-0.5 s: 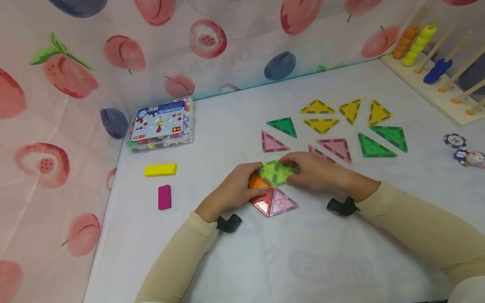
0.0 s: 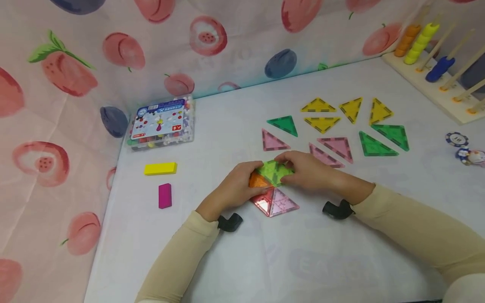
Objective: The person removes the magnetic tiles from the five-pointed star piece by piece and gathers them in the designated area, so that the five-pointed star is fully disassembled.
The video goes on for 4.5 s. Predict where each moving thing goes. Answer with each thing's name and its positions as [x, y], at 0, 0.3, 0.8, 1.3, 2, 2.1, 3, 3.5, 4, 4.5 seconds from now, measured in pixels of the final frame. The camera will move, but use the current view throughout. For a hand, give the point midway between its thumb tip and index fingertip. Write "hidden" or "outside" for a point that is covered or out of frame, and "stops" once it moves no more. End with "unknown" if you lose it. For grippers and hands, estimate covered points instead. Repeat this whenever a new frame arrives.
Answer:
light green triangular magnetic tile: [281, 173] [281, 177] [279, 180] [288, 170] [289, 164] stops
light green triangular magnetic tile: [268, 171] [264, 177] [263, 187] [263, 188] [264, 186] [262, 185] [239, 156] stops
orange triangular magnetic tile: [259, 182] [257, 190] [263, 207] [263, 207] [263, 207] [263, 205] [263, 203] [265, 202] [269, 203] [255, 179]
red triangular magnetic tile: [264, 202] [266, 207] [279, 215] [279, 215] [279, 215] [282, 210] [282, 209] [282, 208] [286, 206] [287, 206]
light purple triangular magnetic tile: [282, 203] [286, 207] [296, 206] [296, 206] [296, 206] [295, 200] [294, 195] [294, 197] [302, 199] [304, 197]
left hand: [266, 177] [262, 183] [266, 189] [266, 189] [266, 185] [264, 185] [239, 147] [271, 198] [276, 204] [265, 183]
right hand: [279, 170] [284, 171] [282, 175] [289, 163] [298, 176] [296, 184] [291, 199] [293, 200] [298, 202] [300, 201]

